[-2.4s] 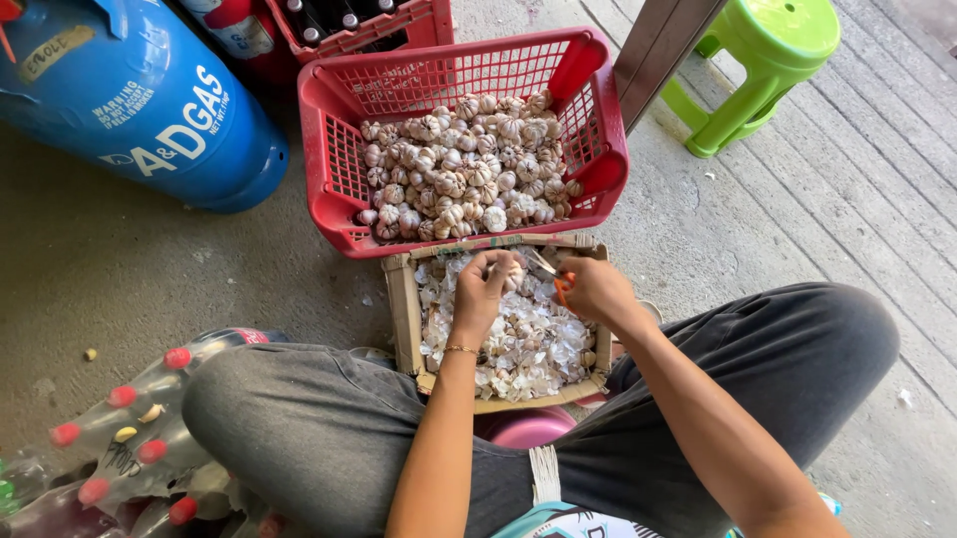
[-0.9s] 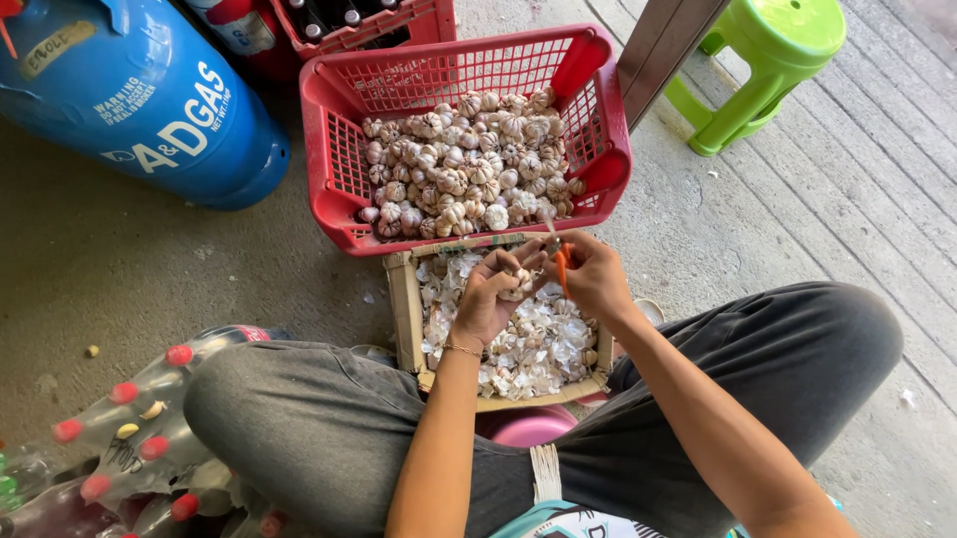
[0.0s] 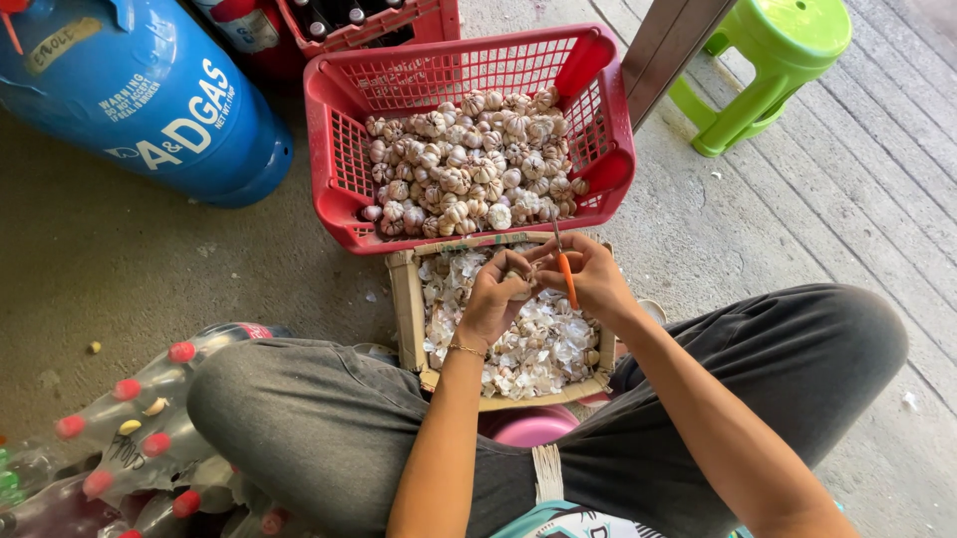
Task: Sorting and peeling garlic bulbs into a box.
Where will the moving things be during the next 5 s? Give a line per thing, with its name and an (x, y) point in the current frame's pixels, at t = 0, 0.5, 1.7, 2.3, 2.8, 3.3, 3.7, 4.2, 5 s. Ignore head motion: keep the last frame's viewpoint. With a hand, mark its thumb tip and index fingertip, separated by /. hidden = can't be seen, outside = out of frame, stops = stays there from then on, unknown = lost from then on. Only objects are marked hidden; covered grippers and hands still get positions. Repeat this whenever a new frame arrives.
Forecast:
orange-handled scissors: (564, 266) (568, 259) (551, 276) (550, 277) (547, 279) (545, 283) (547, 280) (559, 287) (545, 285)
garlic bulb: (517, 278) (518, 282) (510, 258) (506, 257) (506, 262) (500, 260) (500, 260) (513, 264) (508, 262)
left hand: (528, 285)/(526, 272) (520, 285)/(531, 247) (498, 250)/(510, 237) (504, 260)/(494, 248) (510, 269)/(493, 255) (505, 271)/(488, 248) (503, 276)/(491, 247) (504, 276)/(507, 251) (501, 273)/(499, 250)
right hand: (538, 273)/(543, 251) (552, 274)/(557, 253) (549, 282)/(547, 264) (545, 284)/(548, 262) (538, 289)/(540, 269) (534, 293)/(538, 270) (536, 291)/(541, 269) (536, 293)/(542, 294) (531, 294)/(543, 295)

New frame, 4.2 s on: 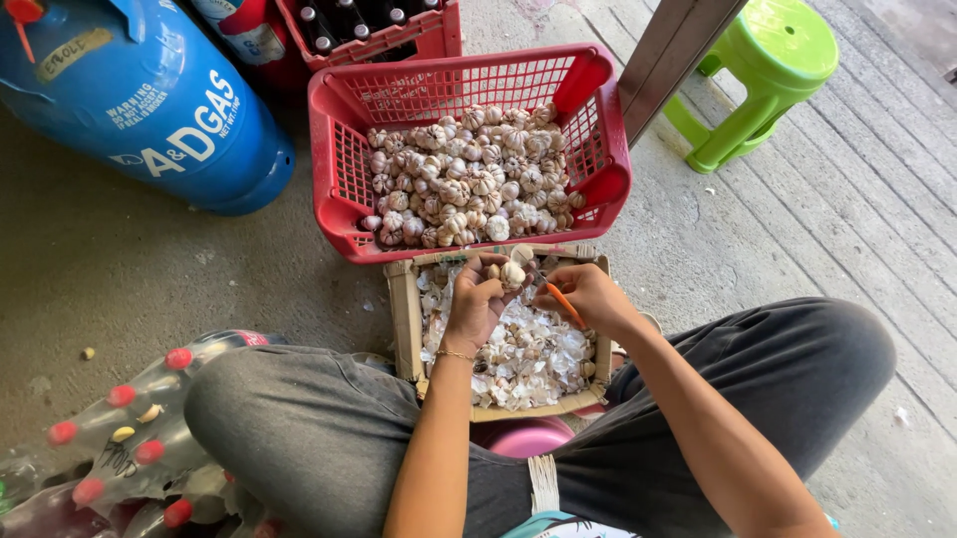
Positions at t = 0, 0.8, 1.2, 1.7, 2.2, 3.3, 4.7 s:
garlic bulb: (511, 273) (507, 271) (500, 267) (500, 269) (500, 270) (518, 282) (531, 297)
left hand: (502, 285)/(505, 261) (500, 282)/(498, 259) (498, 277)/(495, 255) (498, 281)/(492, 258) (495, 278)/(492, 257) (513, 275)/(513, 270) (541, 295)/(532, 291)
right hand: (533, 302)/(539, 303) (529, 303)/(540, 304) (533, 303)/(540, 283) (533, 306)/(541, 296) (531, 308)/(541, 288) (537, 287)/(548, 267) (545, 294)/(548, 284)

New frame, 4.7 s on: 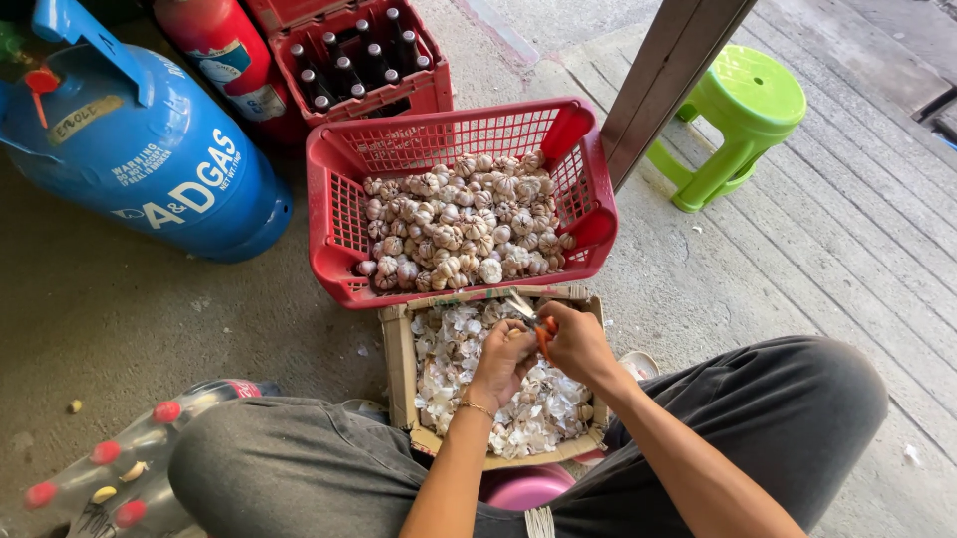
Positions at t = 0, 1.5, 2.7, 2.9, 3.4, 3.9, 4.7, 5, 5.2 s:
orange-handled scissors: (538, 324) (554, 331) (562, 319) (560, 321) (553, 326) (553, 324) (586, 293) (578, 300) (575, 300)
garlic bulb: (523, 335) (538, 325) (540, 318) (538, 320) (533, 325) (533, 327) (565, 316) (559, 319) hidden
left hand: (533, 332)/(524, 329) (529, 333)/(529, 324) (528, 328)/(525, 318) (529, 334)/(526, 324) (531, 333)/(524, 341) (496, 319)/(497, 321) (531, 393)/(528, 379) (518, 392)/(519, 369) (508, 378)/(509, 366)
right hand: (537, 331)/(540, 321) (533, 331)/(539, 333) (549, 320)/(545, 328) (543, 327)/(541, 333) (537, 328)/(538, 337) (539, 334)/(538, 341) (571, 288)/(562, 290) (562, 299)/(553, 298) (558, 300)/(550, 300)

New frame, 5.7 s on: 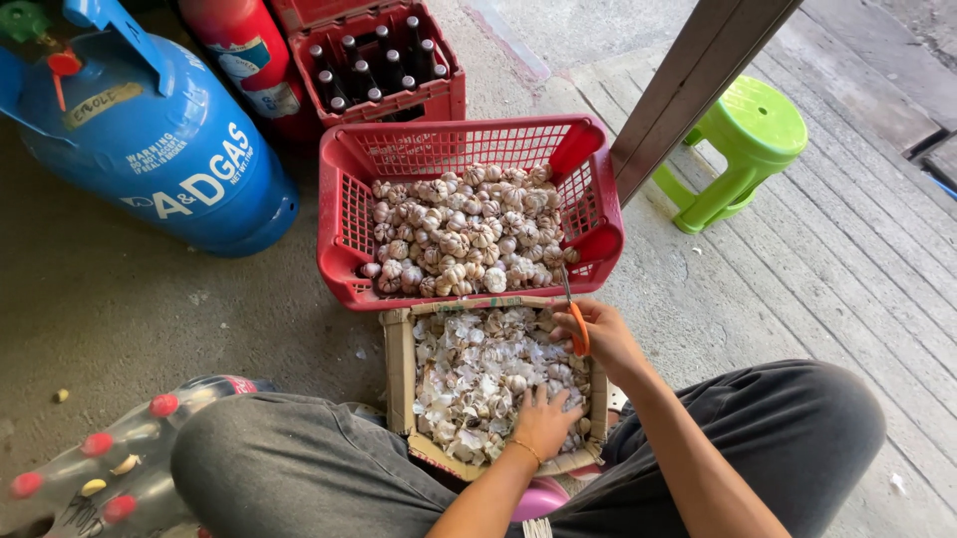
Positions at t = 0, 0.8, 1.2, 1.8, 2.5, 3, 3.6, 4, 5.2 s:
orange-handled scissors: (576, 314) (564, 328) (563, 324) (565, 327) (562, 330) (552, 334) (547, 329) (546, 328) (554, 332)
left hand: (561, 430)/(579, 410) (564, 448)/(578, 387) (581, 455)/(579, 388) (574, 436)/(585, 396) (569, 421)/(573, 403) (545, 370)/(533, 334) (513, 335)/(521, 323) (511, 328)/(527, 333) (534, 330)/(549, 340)
right hand: (559, 314)/(550, 308) (549, 328)/(543, 323) (549, 328)/(543, 324) (550, 330)/(545, 324) (547, 334)/(540, 329) (541, 345)/(550, 326) (534, 345)/(542, 321) (537, 350)/(540, 309) (543, 337)/(549, 314)

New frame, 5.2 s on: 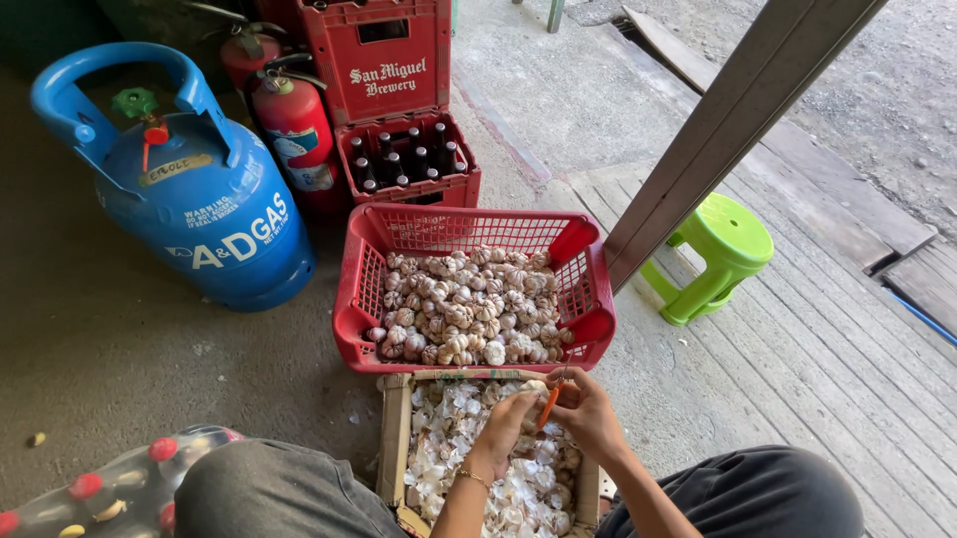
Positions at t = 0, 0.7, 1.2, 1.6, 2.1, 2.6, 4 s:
orange-handled scissors: (552, 398) (543, 412) (535, 423) (528, 421) (537, 421) (544, 433) (557, 432)
garlic bulb: (532, 393) (517, 396) (493, 381) (498, 379) (506, 384) (507, 384) (510, 394)
left hand: (534, 393)/(547, 405) (513, 399)/(519, 393) (486, 389)/(488, 371) (497, 394)/(495, 369) (516, 398)/(506, 371) (517, 398)/(506, 373) (480, 379)/(522, 393)
right hand: (542, 401)/(548, 380) (538, 429)/(539, 391) (529, 443)/(533, 401) (524, 434)/(529, 399) (527, 427)/(534, 409) (528, 431)/(528, 424) (553, 439)/(539, 425)

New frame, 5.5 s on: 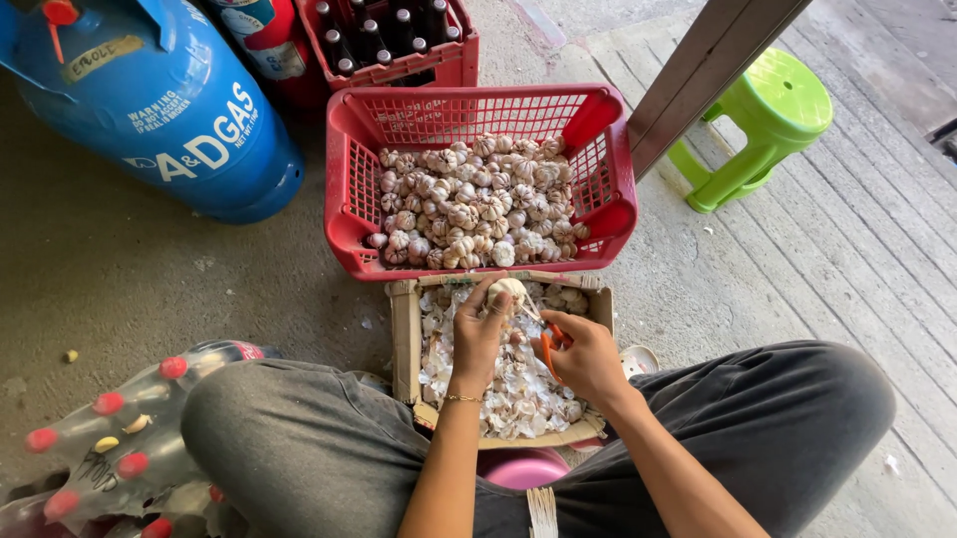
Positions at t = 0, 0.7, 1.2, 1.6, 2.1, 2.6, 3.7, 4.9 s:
orange-handled scissors: (549, 332) (557, 344) (556, 329) (560, 332) (559, 335) (569, 336) (569, 320) (590, 313)
garlic bulb: (507, 294) (513, 298) (515, 306) (514, 308) (511, 309) (528, 307) (522, 287) (545, 312)
left hand: (501, 295)/(505, 275) (498, 292)/(514, 283) (510, 296)/(523, 283) (505, 295)/(513, 280) (519, 301)/(513, 289) (526, 314)/(531, 289) (519, 302)/(517, 275) (561, 325)/(540, 315)
right hand: (532, 342)/(543, 311) (536, 349)/(531, 348) (547, 335)/(551, 312) (552, 339)/(552, 313) (558, 337)/(553, 322) (551, 345)/(544, 348) (553, 333)/(565, 306) (566, 312)/(577, 292)

